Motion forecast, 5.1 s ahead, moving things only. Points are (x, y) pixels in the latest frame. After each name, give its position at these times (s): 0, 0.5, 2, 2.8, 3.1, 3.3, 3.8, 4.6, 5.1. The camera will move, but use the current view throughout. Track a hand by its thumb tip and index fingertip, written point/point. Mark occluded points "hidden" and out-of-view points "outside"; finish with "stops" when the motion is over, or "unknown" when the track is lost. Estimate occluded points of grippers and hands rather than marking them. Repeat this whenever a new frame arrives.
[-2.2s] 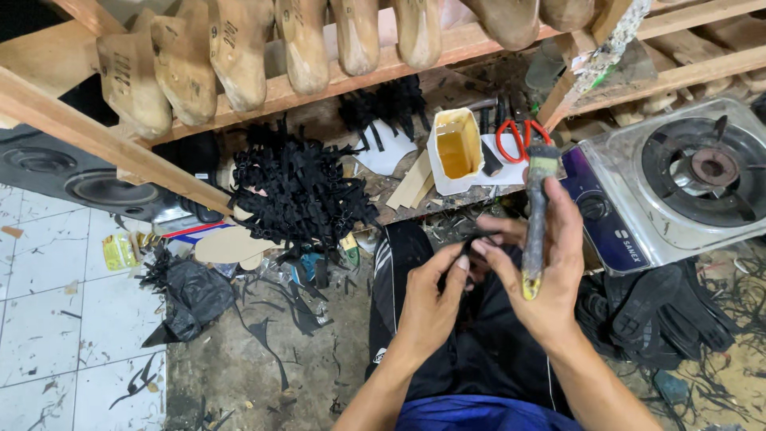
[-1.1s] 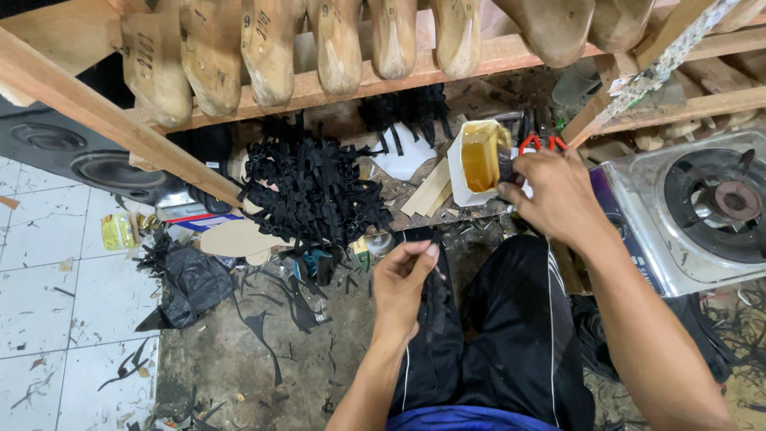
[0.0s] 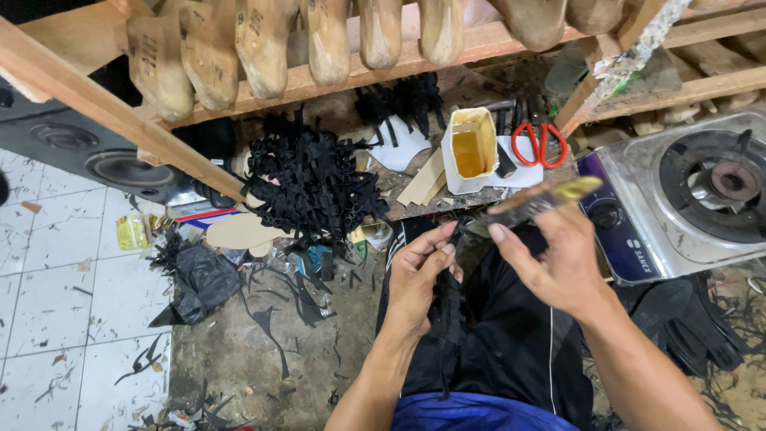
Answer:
glue brush with yellow-tipped handle: (533, 206) (561, 187) (518, 302) (500, 295) (508, 306) (483, 293) (540, 288) (584, 302) (578, 289)
black woven sandal strap piece: (450, 305) (450, 301) (414, 187) (413, 186) (394, 189) (402, 186) (376, 146) (380, 108) hidden
left hand: (452, 249)/(457, 225) (442, 245)/(446, 221) (431, 219)/(427, 228) (429, 218)/(426, 226) (414, 215)/(411, 226) (416, 213)/(414, 223) (387, 160)/(389, 174) (397, 137)/(403, 139) (310, 180)/(306, 173)
right hand: (500, 223)/(503, 207) (514, 203)/(518, 186) (488, 280)/(490, 259) (479, 279)/(477, 258) (481, 290)/(478, 269) (478, 284)/(467, 260) (516, 288)/(517, 271) (554, 295)/(559, 279) (544, 284)/(550, 269)

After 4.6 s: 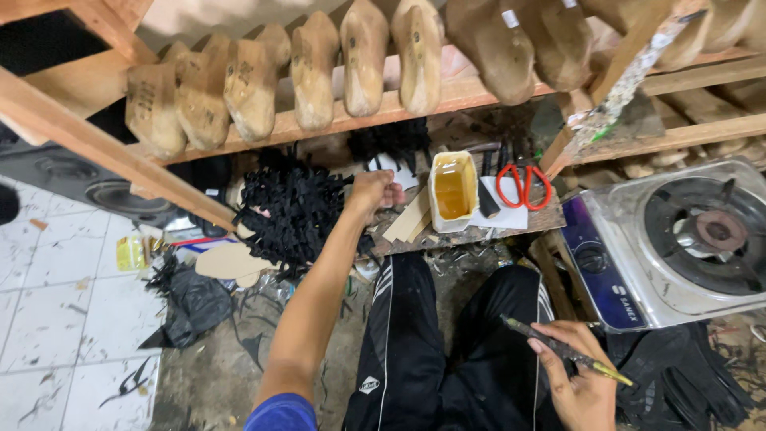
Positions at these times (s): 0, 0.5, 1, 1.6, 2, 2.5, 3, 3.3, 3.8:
glue brush with yellow-tipped handle: (565, 351) (557, 337) (552, 336) (488, 182) (465, 170) (507, 191) (471, 246) (490, 246) (499, 247)
black woven sandal strap piece: hidden hidden hidden (348, 312) (368, 339) (379, 329) (416, 363) (429, 341) (442, 340)
left hand: (390, 172)/(396, 174) (300, 213)/(297, 205) (325, 226)/(309, 212) (329, 301)/(336, 289) (351, 320)/(360, 304) (379, 312)/(384, 294) (416, 308)/(430, 312) (427, 312)/(431, 295) (444, 313)/(439, 295)
right hand: (535, 342)/(540, 326) (524, 330)/(530, 314) (518, 330)/(521, 313) (474, 198)/(478, 188) (461, 195)/(471, 187) (489, 210)/(502, 200) (438, 295)/(453, 217) (444, 288)/(477, 207) (452, 283)/(484, 212)

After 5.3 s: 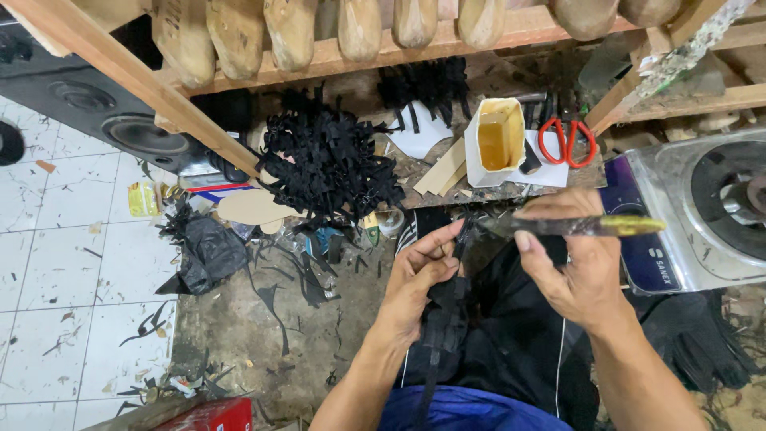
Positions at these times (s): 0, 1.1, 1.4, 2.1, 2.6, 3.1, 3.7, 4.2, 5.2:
glue brush with yellow-tipped handle: (572, 225) (504, 224) (547, 198) (530, 296) (514, 304) (502, 299) (543, 277) (594, 298) (594, 291)
black woven sandal strap piece: (445, 317) (456, 256) (478, 236) (416, 186) (390, 185) (391, 188) (379, 144) (377, 90) hidden
left hand: (456, 266)/(465, 228) (445, 239)/(421, 195) (470, 269)/(469, 258) (428, 218)/(426, 229) (408, 213)/(410, 225) (407, 217)/(410, 229) (388, 160)/(392, 175) (379, 89)/(385, 102) (346, 145)/(344, 133)
right hand: (512, 234)/(519, 215) (472, 262)/(498, 194) (488, 240)/(543, 166) (496, 275)/(501, 258) (496, 292)/(489, 268) (489, 290)/(480, 263) (512, 276)/(516, 259) (560, 290)/(567, 274) (557, 283)/(564, 268)

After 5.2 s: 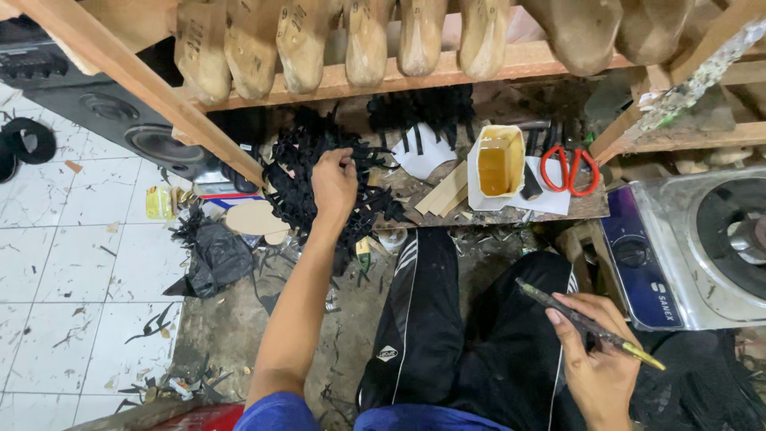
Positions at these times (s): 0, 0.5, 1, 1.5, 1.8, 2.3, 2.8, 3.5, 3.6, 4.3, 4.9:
glue brush with yellow-tipped handle: (589, 324) (567, 319) (602, 220) (504, 143) (531, 126) (568, 229) (556, 245) (571, 239) (564, 232) (544, 245) (586, 299)
black woven sandal strap piece: hidden hidden (414, 244) (413, 343) (405, 328) (435, 331) (441, 347) (443, 342) (443, 344) (477, 270) (442, 224)
left hand: (352, 163)/(352, 151) (403, 220)/(413, 211) (405, 219)/(406, 207) (409, 300)/(411, 293) (404, 292)/(403, 281) (440, 281)/(442, 260) (456, 292)/(462, 265) (454, 294)/(467, 261) (454, 292)/(466, 260) (463, 295)/(461, 273) (453, 259)/(447, 269)
right hand: (551, 313)/(559, 298) (532, 312)/(539, 296) (561, 218)/(567, 207) (499, 172)/(508, 161) (519, 155)/(534, 150) (518, 254)/(521, 237) (510, 261)/(516, 244) (515, 255)/(518, 239) (518, 247)/(525, 230) (490, 278)/(534, 202) (528, 272)/(542, 246)

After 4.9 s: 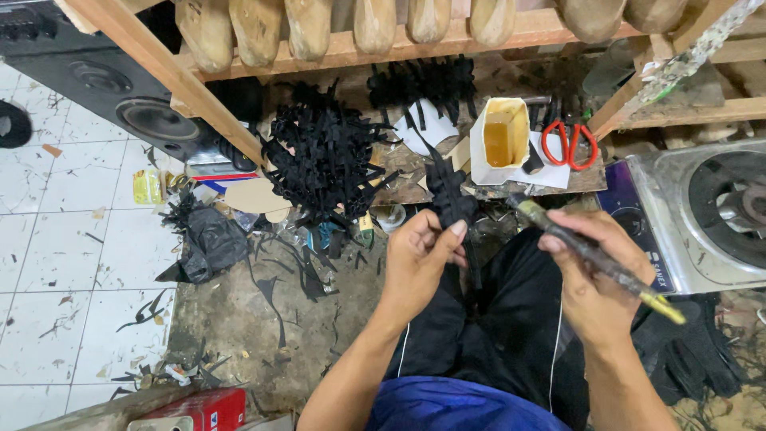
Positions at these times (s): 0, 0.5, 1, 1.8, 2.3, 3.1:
glue brush with yellow-tipped handle: (595, 257) (539, 315) (520, 315) (506, 302) (570, 300) (583, 298)
black woven sandal strap piece: (450, 194) (438, 175) (428, 171) (411, 163) (403, 98) hidden
left hand: (461, 228)/(455, 238) (454, 209)/(450, 218) (444, 204)/(440, 214) (425, 192)/(424, 202) (419, 113)/(417, 126) (360, 140)/(359, 133)
right hand: (537, 235)/(552, 209) (503, 284)/(507, 262) (492, 284)/(495, 261) (487, 286)/(487, 266) (537, 289)/(543, 272) (547, 285)/(556, 269)

